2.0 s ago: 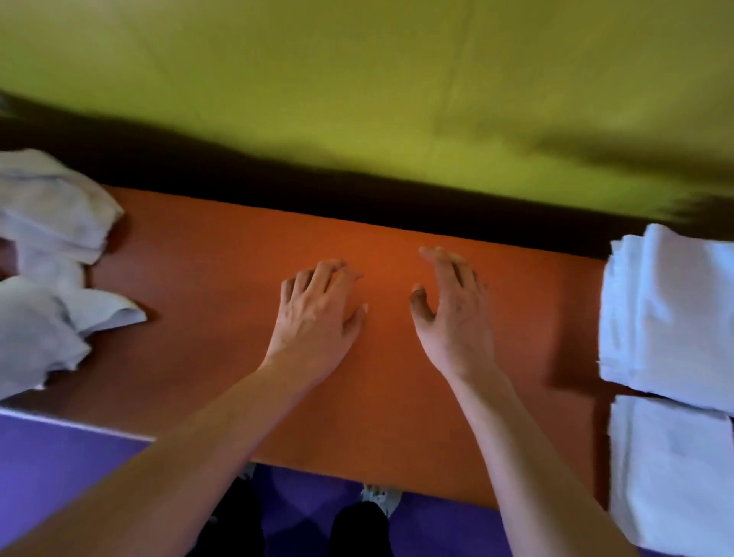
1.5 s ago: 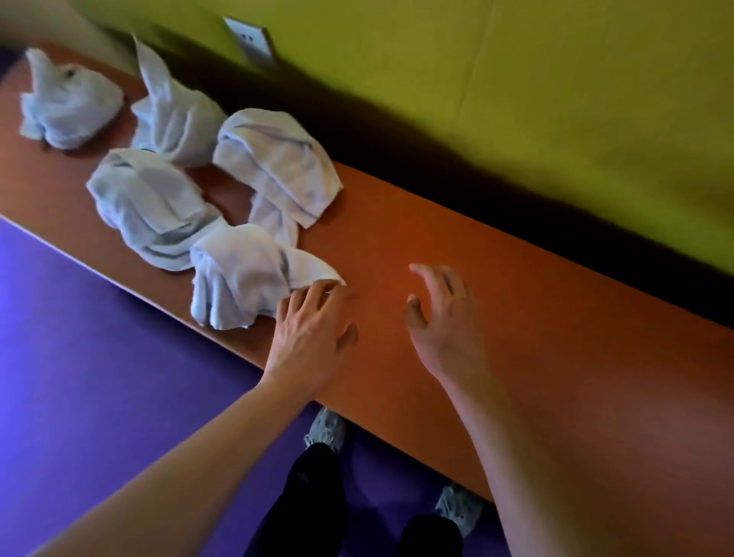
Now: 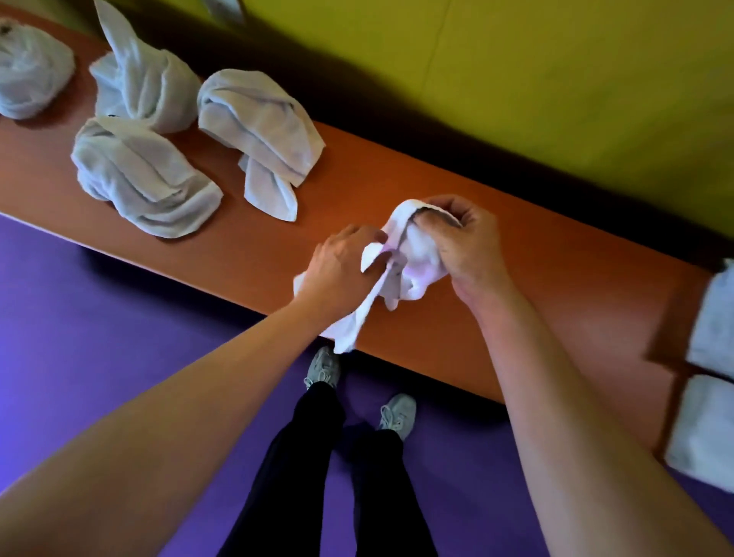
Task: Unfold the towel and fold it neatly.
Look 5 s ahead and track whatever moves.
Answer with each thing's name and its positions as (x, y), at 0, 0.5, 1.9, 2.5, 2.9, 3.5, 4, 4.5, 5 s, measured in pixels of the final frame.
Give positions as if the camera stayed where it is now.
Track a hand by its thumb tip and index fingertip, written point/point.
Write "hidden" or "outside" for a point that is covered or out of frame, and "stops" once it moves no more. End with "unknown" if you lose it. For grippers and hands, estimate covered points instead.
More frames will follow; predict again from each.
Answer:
small white towel with blue tag: (390, 266) (500, 270) (658, 338) (574, 371) (594, 450) (470, 294) (464, 279) stops
left hand: (381, 255)/(377, 246) (442, 223)/(453, 210) unknown
right hand: (418, 219)/(414, 211) (593, 233)/(603, 225) (636, 327)/(677, 364) outside/(720, 415) outside (641, 271)/(645, 270) (624, 234)/(629, 226) (580, 286)/(582, 270) (599, 258)/(608, 254)

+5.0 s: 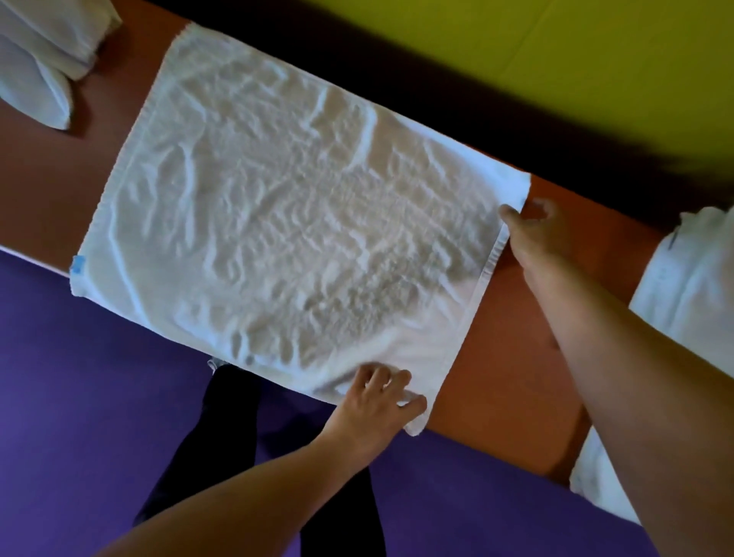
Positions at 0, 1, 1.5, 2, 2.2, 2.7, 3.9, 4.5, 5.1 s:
small white towel with blue tag: (304, 227) (144, 185) (153, 196) (206, 196) (209, 199) (192, 256) (229, 185) (215, 185) (172, 163)
left hand: (373, 411)/(406, 404) (25, 308)/(30, 336) (36, 286)/(36, 301) (88, 283)/(76, 284) (81, 290)/(84, 293) (41, 360)/(26, 357) (143, 151)/(132, 115) (142, 216)/(124, 190) (88, 184)/(109, 199)
right hand: (507, 203)/(525, 200) outside/(225, 15) (154, 32)/(176, 31) (241, 326)/(253, 345) (243, 342)/(248, 353) (250, 401)/(264, 388) (312, 187)/(336, 175) (253, 200)/(257, 186) (96, 178)/(123, 166)

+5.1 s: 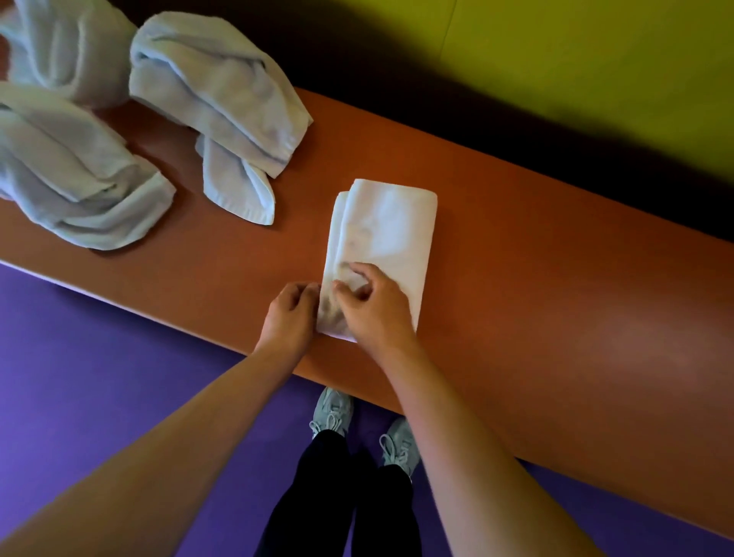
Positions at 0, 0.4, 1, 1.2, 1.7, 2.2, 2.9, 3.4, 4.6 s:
small white towel with blue tag: (381, 253) (382, 266) (530, 336) (630, 388) outside outside outside stops
left hand: (317, 282)/(324, 290) (357, 301)/(333, 278) (514, 360)/(501, 304) (631, 414)/(625, 352) outside outside outside (716, 437)/(721, 388) (239, 142)/(262, 100)
right hand: (338, 280)/(348, 263) (406, 281)/(415, 285) (580, 361)/(581, 355) (700, 427)/(701, 411) outside outside outside outside (347, 211)/(350, 187)

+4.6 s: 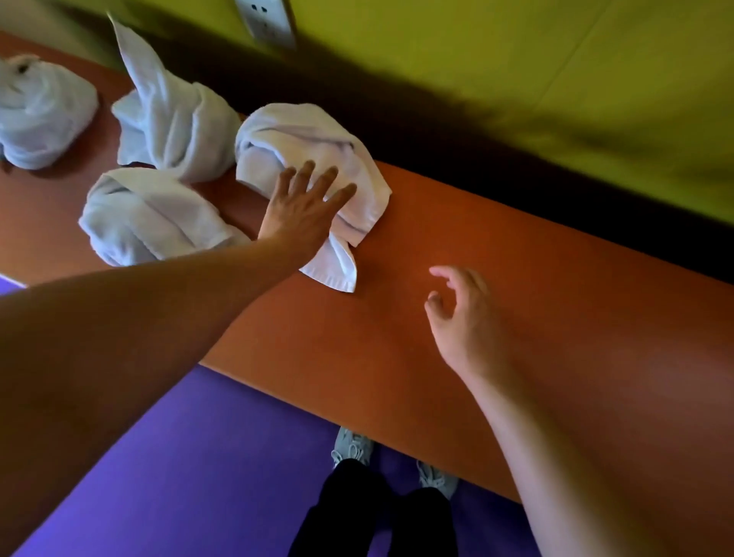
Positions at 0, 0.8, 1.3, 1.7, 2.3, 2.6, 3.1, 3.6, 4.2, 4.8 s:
larger white towel: (315, 178) (380, 324) (450, 356) (711, 548) outside outside (613, 443) outside (509, 379) (515, 338)
left hand: (323, 216)/(347, 179) (405, 246)/(400, 272) (487, 345)/(449, 328) unknown
right hand: (434, 291)/(436, 266) (435, 326)/(443, 286) outside unknown

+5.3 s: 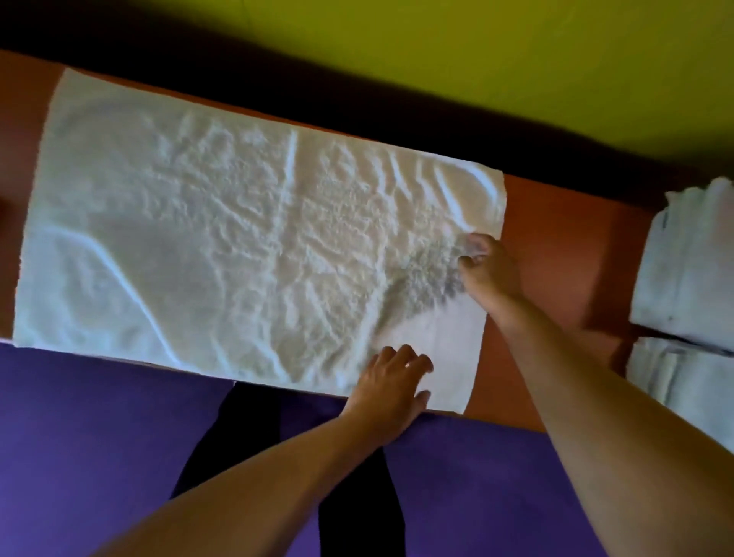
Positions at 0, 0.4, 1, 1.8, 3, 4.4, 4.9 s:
larger white towel: (262, 241) (274, 245) (226, 240) (129, 245) (182, 241) (207, 237) (203, 235)
left hand: (429, 394)/(430, 368) (416, 403)/(431, 389) (305, 338)/(314, 352) outside (50, 337)/(26, 345) (2, 184)/(26, 181) (146, 253)/(156, 215)
right hand: (464, 254)/(466, 236) (491, 200)/(510, 202) (429, 119)/(422, 127) (16, 18)/(11, 42) (269, 354)/(273, 356) (297, 197)/(302, 188) (289, 207)/(319, 199)

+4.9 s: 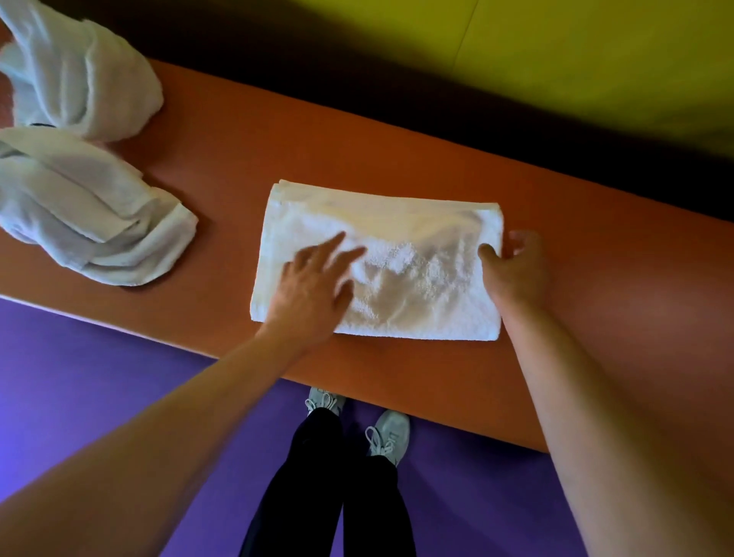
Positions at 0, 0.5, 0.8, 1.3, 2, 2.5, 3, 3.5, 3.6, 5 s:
larger white towel: (378, 262) (374, 265) (338, 255) (292, 249) (318, 282) (525, 343) outside outside outside outside
left hand: (353, 283)/(363, 245) (343, 299)/(342, 252) (277, 321)/(267, 280) (219, 267)/(239, 287) (295, 283)/(281, 299) (477, 327)/(451, 320) outside/(732, 393) outside outside outside
right hand: (482, 242)/(507, 234) (473, 265)/(477, 266) (384, 224)/(405, 207) (253, 244)/(266, 228) (357, 272)/(365, 280) (549, 338)/(551, 339) outside outside outside outside

